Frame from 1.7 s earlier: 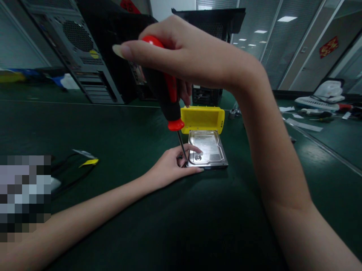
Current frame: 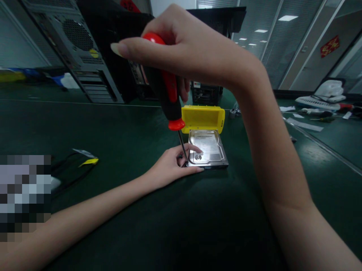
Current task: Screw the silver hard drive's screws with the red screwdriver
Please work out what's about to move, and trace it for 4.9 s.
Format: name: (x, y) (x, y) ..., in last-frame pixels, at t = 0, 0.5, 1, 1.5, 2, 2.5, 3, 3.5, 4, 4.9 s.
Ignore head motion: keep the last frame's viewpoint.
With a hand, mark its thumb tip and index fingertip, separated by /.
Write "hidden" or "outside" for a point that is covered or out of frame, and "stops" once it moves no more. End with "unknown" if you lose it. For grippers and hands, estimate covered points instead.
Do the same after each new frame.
red and black screwdriver: (170, 100) (171, 101) (173, 101) (172, 100) (175, 100) (178, 102) stops
right hand: (113, 46)/(149, 81) (116, 45)/(160, 75) (123, 51)/(148, 76) (121, 53)/(146, 79) (123, 53)/(143, 68) (125, 46)/(166, 76) (142, 64)/(161, 78) (145, 65)/(168, 79) (136, 62)/(180, 82) (149, 53)/(171, 82)

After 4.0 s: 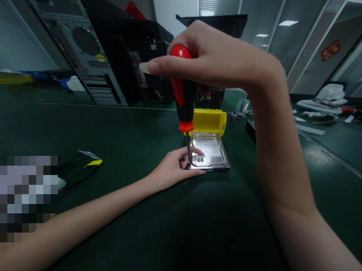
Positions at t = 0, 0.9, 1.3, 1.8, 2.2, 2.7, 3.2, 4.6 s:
right hand: (150, 69)/(188, 87) (161, 60)/(180, 87) (159, 63)/(174, 88) (157, 70)/(154, 68) (155, 66)/(175, 90) (158, 72)/(166, 82) (157, 74)/(168, 82) (162, 73)/(171, 81)

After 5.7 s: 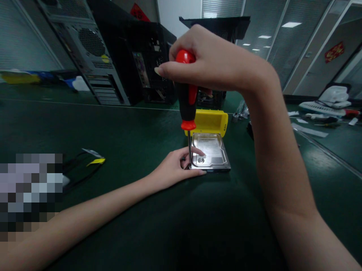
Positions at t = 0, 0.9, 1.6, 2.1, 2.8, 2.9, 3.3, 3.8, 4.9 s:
left hand: (206, 172)/(202, 157) (205, 173)/(201, 157) (183, 160)/(191, 130) (199, 130)/(203, 127) (203, 125)/(203, 128) (203, 125)/(202, 127) (202, 127)/(202, 129) (204, 128)/(205, 128) (203, 129)/(208, 127)

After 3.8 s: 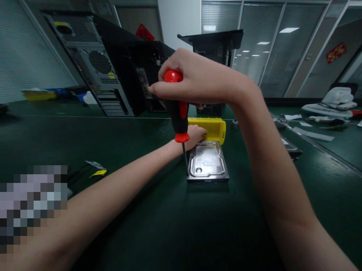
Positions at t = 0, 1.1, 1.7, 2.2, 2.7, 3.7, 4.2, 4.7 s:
left hand: (203, 136)/(205, 136) (203, 138)/(207, 135) (205, 137)/(208, 133) (206, 137)/(208, 134) (206, 138)/(211, 136) (204, 136)/(209, 129) (206, 137)/(211, 135) (205, 137)/(211, 135)
right hand: (154, 92)/(172, 101) (153, 94)/(170, 104) (151, 94)/(168, 103) (151, 96)/(168, 103) (151, 93)/(169, 102) (163, 92)/(177, 100) (167, 91)/(181, 98) (172, 92)/(184, 98)

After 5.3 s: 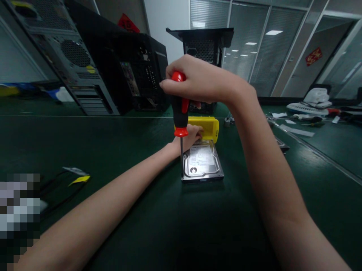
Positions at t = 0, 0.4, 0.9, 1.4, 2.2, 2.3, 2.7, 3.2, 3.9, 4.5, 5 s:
red and black screwdriver: (180, 122) (180, 122) (180, 122) (180, 122) (180, 122) (180, 122) (180, 121) (181, 121) (179, 121) (209, 106) (230, 107)
left hand: (200, 136)/(205, 133) (205, 136)/(210, 129) (218, 152)/(224, 146) (216, 153)/(224, 145) (216, 153)/(223, 147) (216, 153)/(224, 147) (218, 156)/(226, 147) (215, 156)/(226, 147) (215, 155)/(225, 147) (213, 155)/(222, 146) (217, 160)/(221, 152)
right hand: (160, 88)/(175, 97) (162, 88)/(174, 97) (162, 87)/(173, 96) (162, 89)/(173, 96) (159, 89)/(172, 95) (160, 89)/(172, 95) (160, 89)/(174, 95) (146, 91)/(174, 95) (150, 92)/(166, 92) (202, 75)/(191, 70) (225, 90)/(221, 88)

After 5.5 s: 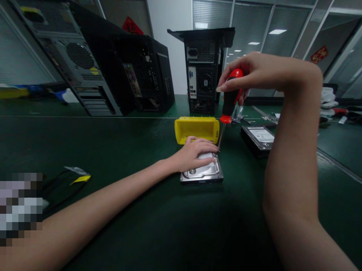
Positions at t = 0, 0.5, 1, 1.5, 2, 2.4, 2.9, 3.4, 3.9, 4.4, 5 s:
right hand: (221, 92)/(220, 92) (220, 94)/(218, 93) (218, 95)/(216, 94) (218, 96)/(215, 94) (217, 97)/(214, 94) (220, 97)/(215, 94) (218, 99)/(216, 95) (217, 97)/(214, 95) (217, 98)/(214, 95) (218, 99)/(214, 96) (213, 99)/(211, 96)

